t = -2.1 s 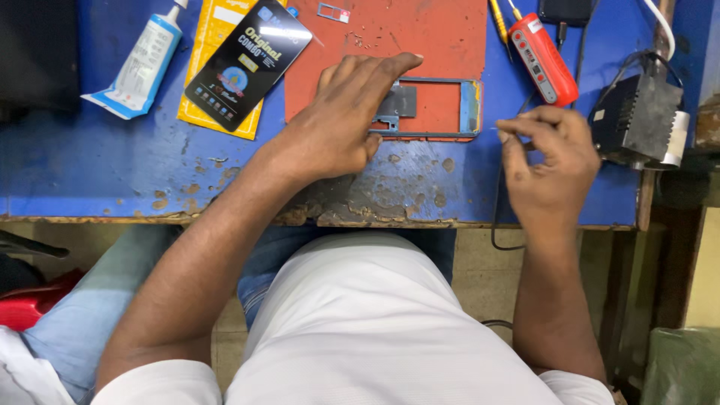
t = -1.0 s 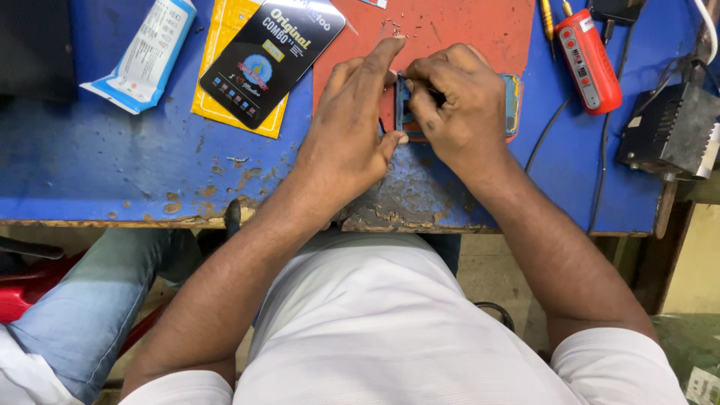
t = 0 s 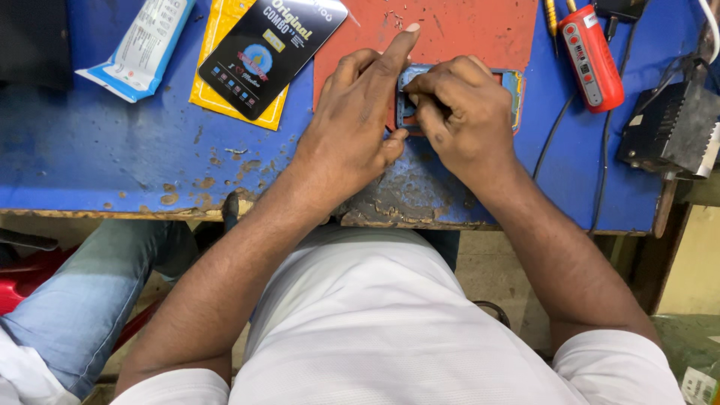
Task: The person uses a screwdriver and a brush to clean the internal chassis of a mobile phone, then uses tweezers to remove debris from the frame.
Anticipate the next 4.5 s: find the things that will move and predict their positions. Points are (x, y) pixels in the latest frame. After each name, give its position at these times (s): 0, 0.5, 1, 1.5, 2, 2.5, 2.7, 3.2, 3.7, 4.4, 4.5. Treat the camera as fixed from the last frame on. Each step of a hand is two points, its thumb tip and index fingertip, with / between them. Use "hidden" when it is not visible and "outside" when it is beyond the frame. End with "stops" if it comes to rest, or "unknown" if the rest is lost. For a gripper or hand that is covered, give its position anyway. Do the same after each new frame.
blue phone chassis frame: (459, 100) (459, 100) (459, 103) (461, 105) (469, 117) (485, 82) (479, 79) (479, 78) (472, 78) stops
small thin metal blade: hidden hidden hidden (489, 97) (504, 143) (486, 145) (512, 66) hidden hidden hidden hidden
left hand: (402, 137)/(409, 28) (398, 135)/(408, 31) (385, 133)/(405, 31) (396, 133)/(417, 33) (413, 110)/(435, 46) (445, 85)/(467, 28) (449, 146)/(462, 83) (441, 150)/(448, 101) stops
right hand: (426, 96)/(415, 85) (421, 116)/(413, 108) (414, 141)/(404, 124) (505, 101)/(504, 97) (519, 150)/(518, 145) (497, 149)/(495, 143) (525, 76)/(526, 73) (496, 12)/(489, 5) (482, 37)/(476, 28) (479, 45)/(474, 38) (473, 56)/(470, 50)

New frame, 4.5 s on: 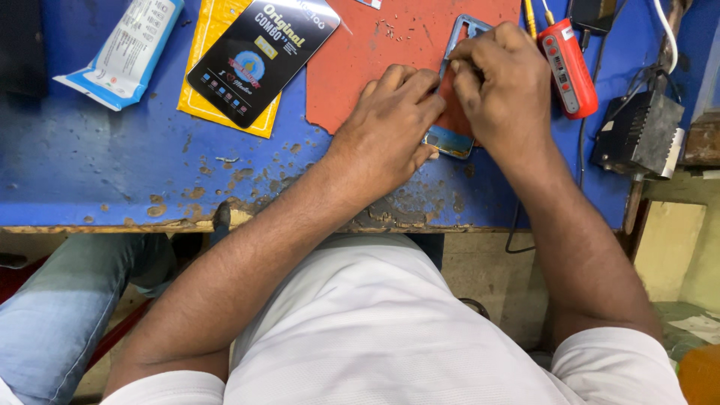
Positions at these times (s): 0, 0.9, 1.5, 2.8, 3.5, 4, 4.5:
small thin metal blade: hidden hidden hidden hidden hidden (472, 123) (468, 149)
left hand: (431, 156)/(437, 109) (436, 151)/(452, 56) (431, 151)/(446, 42) (427, 151)/(443, 41) (419, 137)/(444, 48) (428, 154)/(450, 50) (409, 146)/(451, 45)
right hand: (465, 65)/(463, 59) (459, 89)/(457, 81) (460, 76)/(459, 65) (443, 123)/(440, 116) (431, 147)/(427, 137) (481, 124)/(482, 121) (478, 152)/(477, 144)

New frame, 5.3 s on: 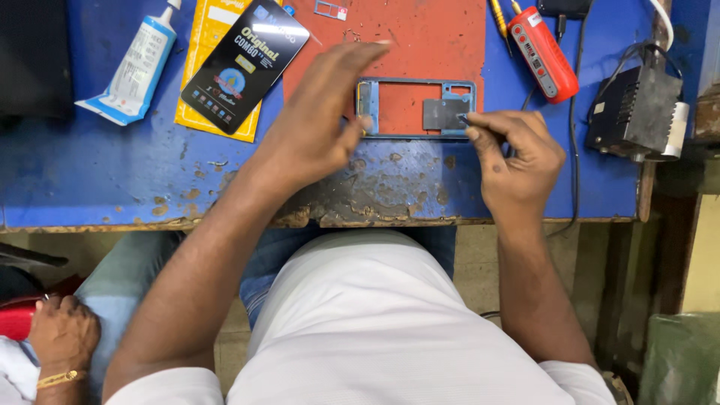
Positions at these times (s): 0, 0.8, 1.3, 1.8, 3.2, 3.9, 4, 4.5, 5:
blue phone chassis frame: (416, 109) (410, 99) (410, 96) (409, 96) (411, 99) (411, 97) (410, 96) (404, 93) (403, 94)
small thin metal blade: (462, 119) (367, 77) (364, 78) hidden hidden hidden hidden hidden hidden
left hand: (363, 123)/(380, 46) (360, 125)/(354, 92) (360, 129)/(350, 98) (360, 131)/(350, 99) (360, 136)/(353, 99) (360, 133)/(352, 101) (360, 134)/(353, 98) (360, 133)/(338, 53) (358, 140)/(339, 39)
right hand: (469, 125)/(476, 113) (375, 78)/(376, 70) (371, 78)/(370, 70) (367, 72)/(368, 61) (367, 85)/(365, 74) (367, 71)/(371, 64) (370, 72)/(374, 65) (365, 83)/(362, 69) (367, 114)/(360, 101)

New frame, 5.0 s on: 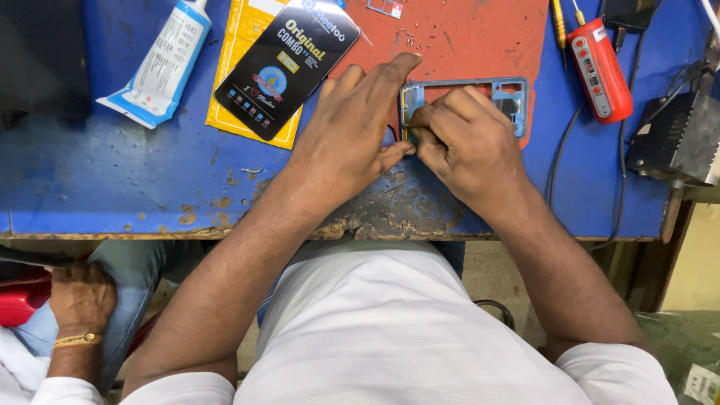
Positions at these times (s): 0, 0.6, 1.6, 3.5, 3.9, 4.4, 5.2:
blue phone chassis frame: (464, 114) (464, 115) (459, 117) (444, 116) (444, 116) (455, 112) (452, 109)
purple toothbrush: hidden hidden hidden outside (587, 205) (462, 98) (443, 95)
left hand: (408, 157)/(412, 55) (402, 160)/(417, 55) (406, 153)/(431, 72) outside (422, 224)/(424, 210) (387, 154)/(403, 131) (390, 148)/(402, 123)
right hand: (423, 131)/(419, 119) (420, 138)/(417, 126) (547, 135)/(549, 133) (550, 160)/(550, 149) (521, 216)/(497, 187) (466, 104)/(475, 91) (446, 104)/(465, 104)

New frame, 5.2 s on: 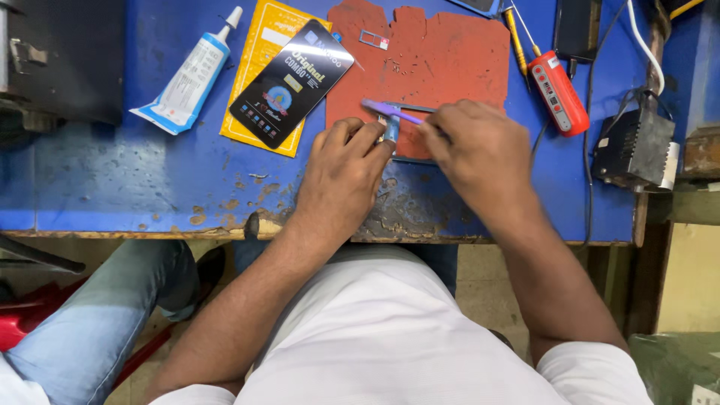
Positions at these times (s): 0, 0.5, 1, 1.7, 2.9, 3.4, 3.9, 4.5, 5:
purple toothbrush: (423, 121) (426, 124) (498, 135) (502, 209) (481, 180) (446, 175) (506, 186) (531, 145) (518, 134)
left hand: (382, 165)/(391, 144) (381, 165)/(389, 144) (381, 165)/(389, 144) (383, 163)/(391, 143) (373, 165)/(393, 143) (365, 163)/(387, 112) (365, 161)/(385, 114) (362, 162)/(387, 121) (249, 14)/(255, 0)
right hand: (426, 128)/(441, 128) (434, 127)/(449, 129) (508, 144)/(519, 147) (518, 211)/(524, 205) (492, 180)/(502, 179) (445, 173)/(453, 172) (511, 190)/(522, 188) (543, 164)/(548, 159) (553, 155)/(557, 146)

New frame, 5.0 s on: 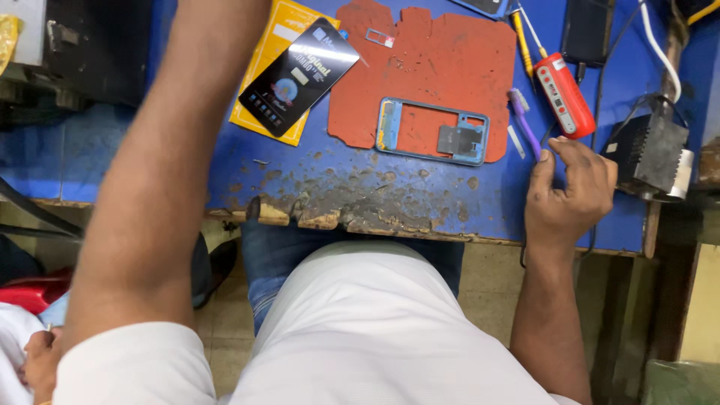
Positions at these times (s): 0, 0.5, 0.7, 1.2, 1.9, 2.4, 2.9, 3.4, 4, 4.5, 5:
blue phone chassis frame: (432, 132) (432, 132) (432, 132) (438, 136) (437, 118) (431, 117) stops
metal tweezers: hidden hidden (489, 193) (581, 181) (555, 153) (557, 143) (562, 136) (536, 144) (523, 142) (539, 138) (482, 152)
left hand: (258, 12)/outside (412, 64)/(418, 51) (494, 151)/(487, 150) (396, 169)/(408, 101) (392, 161)/(400, 91) (387, 158)/(393, 94) (387, 159)/(392, 93) (386, 159)/(393, 94) (387, 160)/(391, 95) (384, 162)/(389, 96) (373, 153)/(387, 94)
right hand: (551, 156)/(554, 147) (556, 159)/(568, 154) (472, 194)/(500, 182) (583, 177)/(584, 169) (523, 152)/(533, 147) (523, 140)/(534, 137) (523, 138)/(536, 134) (507, 144)/(520, 141) (495, 144)/(506, 141) (504, 140)/(514, 137) (458, 157)/(465, 148)

